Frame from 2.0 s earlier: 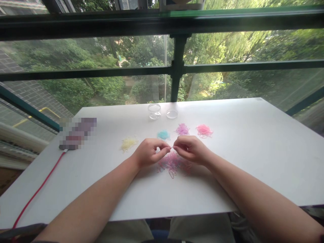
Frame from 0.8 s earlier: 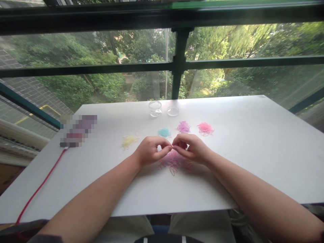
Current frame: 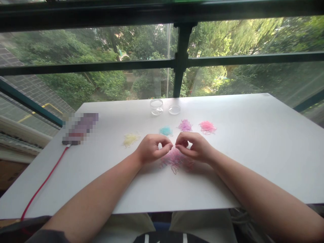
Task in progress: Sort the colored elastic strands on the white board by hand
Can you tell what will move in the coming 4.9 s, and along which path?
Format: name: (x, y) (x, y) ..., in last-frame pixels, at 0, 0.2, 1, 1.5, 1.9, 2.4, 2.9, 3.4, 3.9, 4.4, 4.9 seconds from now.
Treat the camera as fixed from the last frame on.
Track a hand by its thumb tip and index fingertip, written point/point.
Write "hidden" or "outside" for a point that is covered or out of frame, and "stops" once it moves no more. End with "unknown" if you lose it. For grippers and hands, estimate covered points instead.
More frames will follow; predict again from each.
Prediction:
left hand: (170, 146)/(172, 149) (170, 146)/(170, 150) (172, 150)/(171, 150) (172, 148)/(171, 150) (173, 149)/(171, 151) (174, 150)/(172, 152) (174, 151)/(172, 152) (174, 151)/(172, 152) (171, 151)/(172, 152) stops

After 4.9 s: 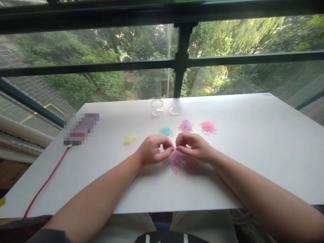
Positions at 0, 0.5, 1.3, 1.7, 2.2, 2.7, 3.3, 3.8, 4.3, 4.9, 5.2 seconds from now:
pink elastic band: (175, 148) (176, 148) (175, 149) (175, 150) (176, 151) (181, 146) (182, 143) (175, 143) (175, 145) (193, 134) (193, 133)
left hand: (171, 150)/(172, 151) (170, 149)/(172, 151) (170, 150)/(172, 151) (170, 150)/(171, 152) (170, 152)/(172, 153) (164, 145)/(165, 147) (165, 146)/(166, 148) (168, 148)/(169, 150) (170, 149)/(171, 150) (166, 146)/(167, 147) (166, 146)/(166, 147)
right hand: (179, 149)/(180, 149) (180, 147)/(181, 148) (180, 149)/(181, 150) (181, 150)/(182, 151) (182, 149)/(183, 150) (185, 145)/(187, 146) (184, 143)/(185, 143) (179, 146)/(175, 143) (179, 146)/(178, 148) (197, 134)/(195, 135) (195, 133)/(194, 136)

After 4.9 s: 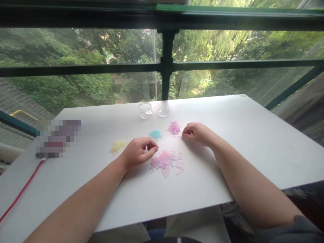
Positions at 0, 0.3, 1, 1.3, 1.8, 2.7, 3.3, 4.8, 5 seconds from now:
pink elastic band: (182, 136) (181, 135) (196, 128) hidden hidden hidden hidden hidden hidden
left hand: (155, 149)/(156, 151) (155, 149)/(156, 151) (154, 149)/(154, 151) (154, 149)/(154, 148) (158, 157)/(162, 149) (152, 151)/(161, 148) (153, 152)/(160, 149) (161, 152)/(162, 152) (160, 152)/(162, 153)
right hand: (185, 135)/(183, 137) (183, 135)/(183, 137) (199, 129)/(198, 130) (204, 118)/(199, 119) (176, 159)/(170, 152) (174, 148)/(173, 150) (174, 148)/(174, 148) (168, 152)/(168, 151) (170, 152)/(168, 151)

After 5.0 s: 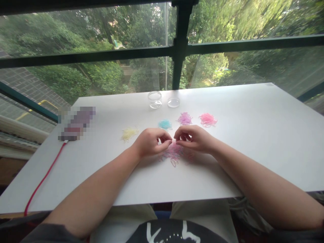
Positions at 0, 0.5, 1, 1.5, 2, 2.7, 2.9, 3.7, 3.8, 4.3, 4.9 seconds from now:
pink elastic band: (174, 141) (174, 141) (179, 135) (167, 139) (170, 141) (176, 138) (170, 138) (171, 142) (172, 141) stops
left hand: (169, 142)/(171, 143) (169, 142)/(170, 144) (166, 141)/(167, 141) (165, 139)/(166, 139) (167, 143)/(168, 142) (159, 133)/(158, 133) (166, 139)/(165, 139) (168, 143)/(167, 142) (168, 142)/(167, 142) (167, 142)/(167, 142) (169, 145)/(169, 141)
right hand: (179, 143)/(177, 141) (179, 142)/(178, 142) (180, 139)/(180, 136) (167, 140)/(171, 140) (170, 144)/(177, 143) (177, 141)/(180, 136) (173, 146)/(171, 135) (174, 144)/(176, 144) (175, 142)/(176, 143) stops

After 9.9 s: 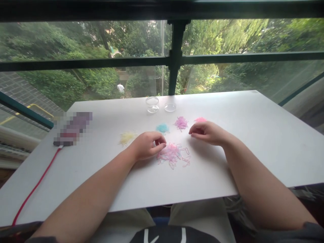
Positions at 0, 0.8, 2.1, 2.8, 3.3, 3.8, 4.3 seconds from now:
pale pink elastic band: hidden hidden (179, 144) (169, 141) stops
left hand: (163, 145)/(164, 146) (164, 146)/(165, 147) (164, 145)/(171, 143) (166, 145)/(168, 144) (167, 145)/(167, 146) (165, 144)/(166, 144) (166, 144)/(166, 143)
right hand: (194, 136)/(192, 137) (189, 147)/(187, 149) (184, 145)/(182, 146) (173, 142)/(173, 143) (170, 144)/(172, 146) (172, 143)/(173, 145) (171, 142)/(174, 145)

